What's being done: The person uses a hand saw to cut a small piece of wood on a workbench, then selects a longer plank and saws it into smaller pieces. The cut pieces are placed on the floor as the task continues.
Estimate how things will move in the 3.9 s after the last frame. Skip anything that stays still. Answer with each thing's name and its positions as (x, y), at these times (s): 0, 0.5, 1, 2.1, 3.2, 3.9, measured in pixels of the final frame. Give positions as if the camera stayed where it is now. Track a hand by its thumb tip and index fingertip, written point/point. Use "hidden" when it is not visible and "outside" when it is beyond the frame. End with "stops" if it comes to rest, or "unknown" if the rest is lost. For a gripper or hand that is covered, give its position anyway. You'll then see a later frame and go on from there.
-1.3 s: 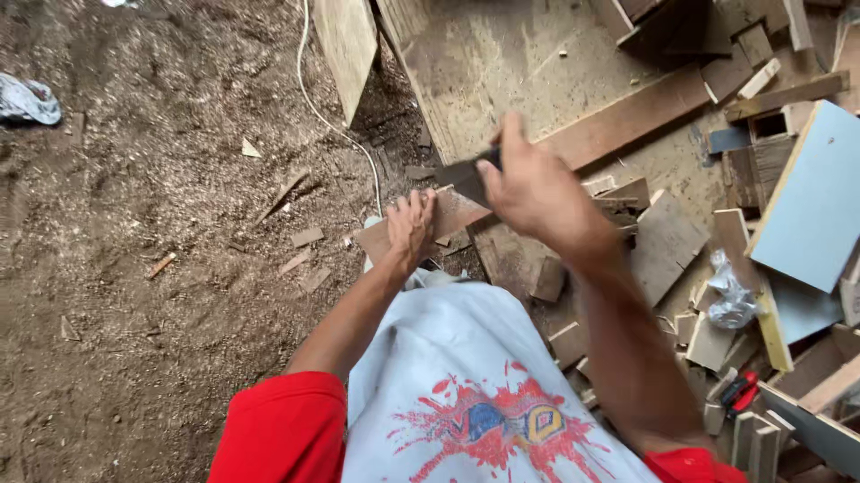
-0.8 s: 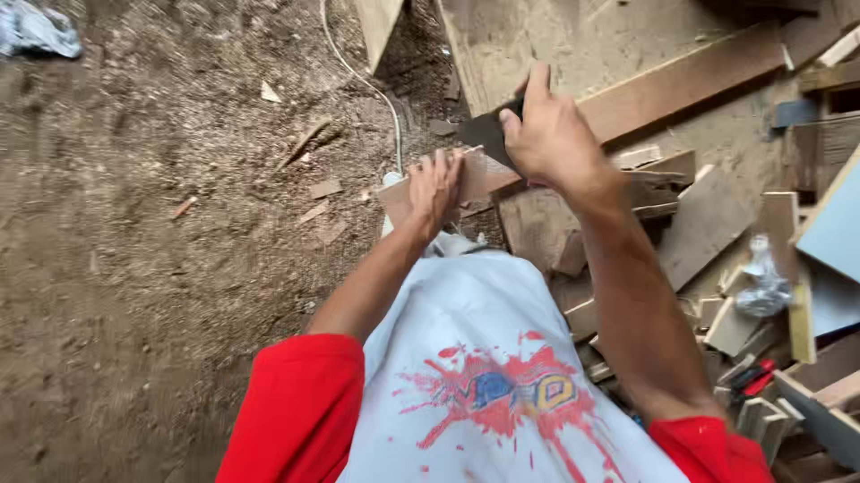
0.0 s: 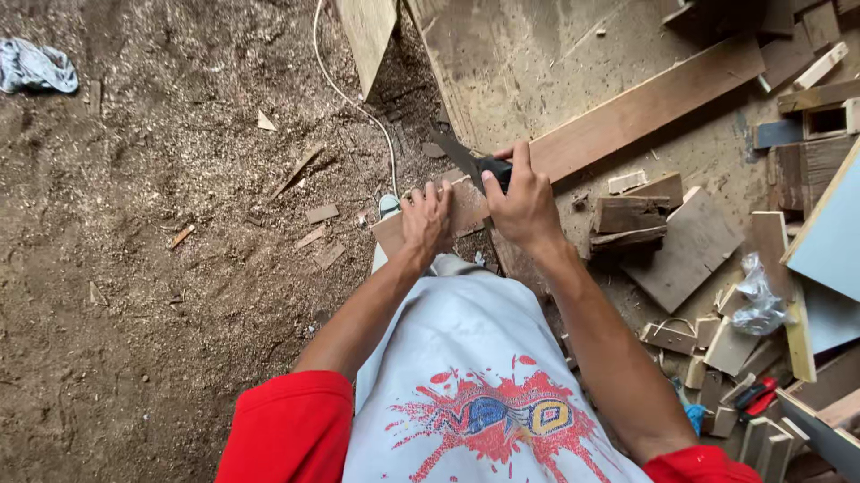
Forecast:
hand saw with black handle: (470, 161) (474, 165) (485, 173) (484, 166) (469, 166) (459, 171)
long reddish wooden plank: (571, 145) (563, 151) (568, 149) (573, 140) (576, 144) (565, 168)
right hand: (492, 168)/(506, 156) (491, 193)/(509, 170) (504, 187)/(523, 172) (494, 176)/(530, 137) (483, 161)/(501, 126) (468, 158)/(495, 113)

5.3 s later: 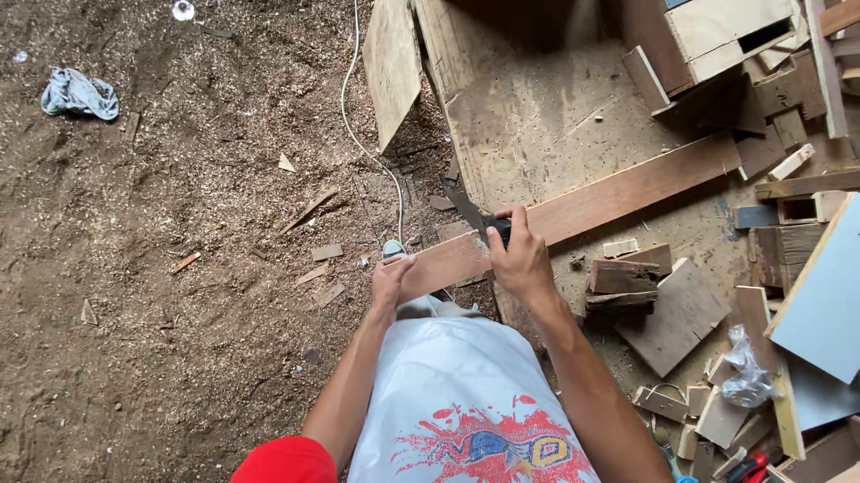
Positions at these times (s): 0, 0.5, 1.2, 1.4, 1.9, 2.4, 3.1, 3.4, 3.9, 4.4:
hand saw with black handle: (477, 216) (478, 216) (474, 220) (470, 216) (500, 257) (498, 265) (466, 243) (472, 264) (483, 250) (462, 254)
long reddish wooden plank: (564, 216) (561, 209) (554, 216) (554, 215) (558, 222) (548, 225) (545, 222) (540, 226) (532, 211) (544, 223)
left hand: (415, 261)/(401, 261) (413, 259)/(403, 256) (408, 258)/(399, 264) (407, 256)/(398, 262) (407, 259)/(394, 259) (439, 277)/(392, 238) (444, 296)/(435, 245) (438, 281)/(435, 246) (436, 292)/(432, 243) (436, 292)/(431, 247)
right hand: (492, 228)/(500, 218) (493, 226)/(499, 215) (488, 223)/(495, 214) (486, 230)/(493, 219) (523, 271)/(542, 252) (518, 266)/(532, 247) (480, 237)/(491, 232) (479, 276)/(490, 255) (511, 261)/(529, 244) (480, 251)/(493, 231)

